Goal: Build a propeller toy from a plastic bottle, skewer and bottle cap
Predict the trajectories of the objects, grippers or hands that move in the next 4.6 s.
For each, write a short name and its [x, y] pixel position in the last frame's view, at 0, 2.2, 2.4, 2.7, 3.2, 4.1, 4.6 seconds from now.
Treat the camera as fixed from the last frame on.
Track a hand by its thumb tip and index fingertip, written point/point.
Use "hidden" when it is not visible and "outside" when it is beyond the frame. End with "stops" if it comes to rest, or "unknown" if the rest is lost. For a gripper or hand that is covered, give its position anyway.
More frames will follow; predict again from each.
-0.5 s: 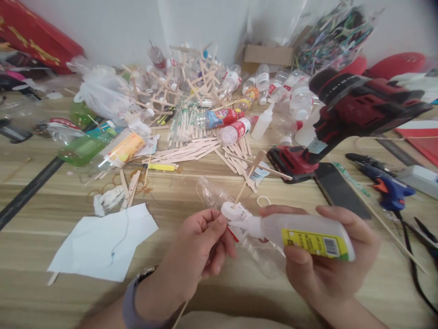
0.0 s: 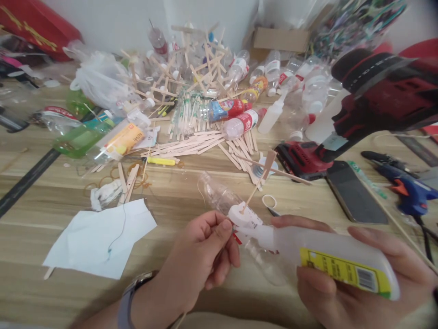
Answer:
glue bottle with yellow label: [325, 259] [316, 272] [288, 273] [265, 235] [279, 242] [318, 223] [299, 289]
wooden skewer with propeller and white cap: [229, 230] [227, 223] [219, 219] [206, 212] [223, 231] [232, 231] [230, 228]
clear plastic bottle with red and white label: [243, 227] [243, 227] [243, 227] [243, 227] [256, 198] [265, 201] [265, 201]
left hand: [239, 216]/[232, 239] [240, 222]/[235, 231] [233, 212]/[228, 220] [218, 202]/[216, 209] [242, 226]/[232, 233] [242, 231]/[234, 238] [243, 228]/[234, 237]
right hand: [297, 265]/[344, 221] [300, 251]/[283, 227] [272, 284]/[280, 257] [260, 239]/[255, 215] [269, 262]/[246, 229] [293, 234]/[290, 194] [258, 310]/[259, 256]

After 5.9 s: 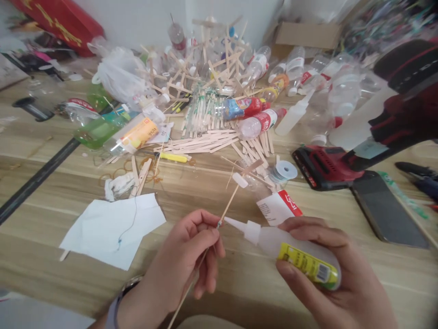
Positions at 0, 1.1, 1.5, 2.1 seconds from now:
glue bottle with yellow label: [293, 253] [306, 261] [307, 255] hidden
wooden skewer with propeller and white cap: [218, 225] [218, 229] [220, 234] [222, 237]
left hand: [226, 227]/[221, 230] [220, 229]/[221, 234] [221, 235]/[221, 242] [223, 237]/[224, 243]
right hand: [279, 254]/[289, 239] [274, 262]/[286, 235] [297, 275]/[288, 231] unknown

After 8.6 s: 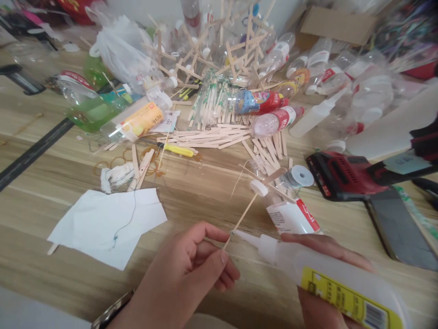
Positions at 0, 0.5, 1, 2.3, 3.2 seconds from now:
glue bottle with yellow label: hidden [333, 285] [324, 285] hidden hidden
wooden skewer with propeller and white cap: [231, 236] [232, 234] [231, 233] [226, 224] [227, 225]
left hand: [235, 250]/[228, 245] [234, 249]/[230, 245] [234, 247]/[228, 244] [222, 233]/[224, 233] [227, 238]/[224, 232]

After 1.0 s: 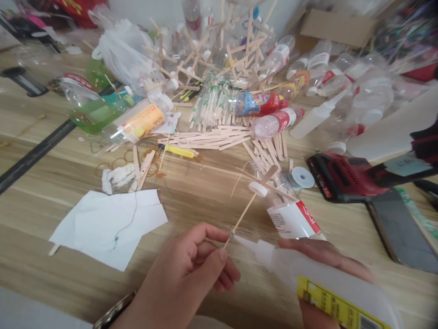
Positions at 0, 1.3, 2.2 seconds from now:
wooden skewer with propeller and white cap: [231, 235] [227, 226] [227, 227]
left hand: [235, 249]/[229, 246] [223, 235]/[225, 235] [228, 239]/[225, 234]

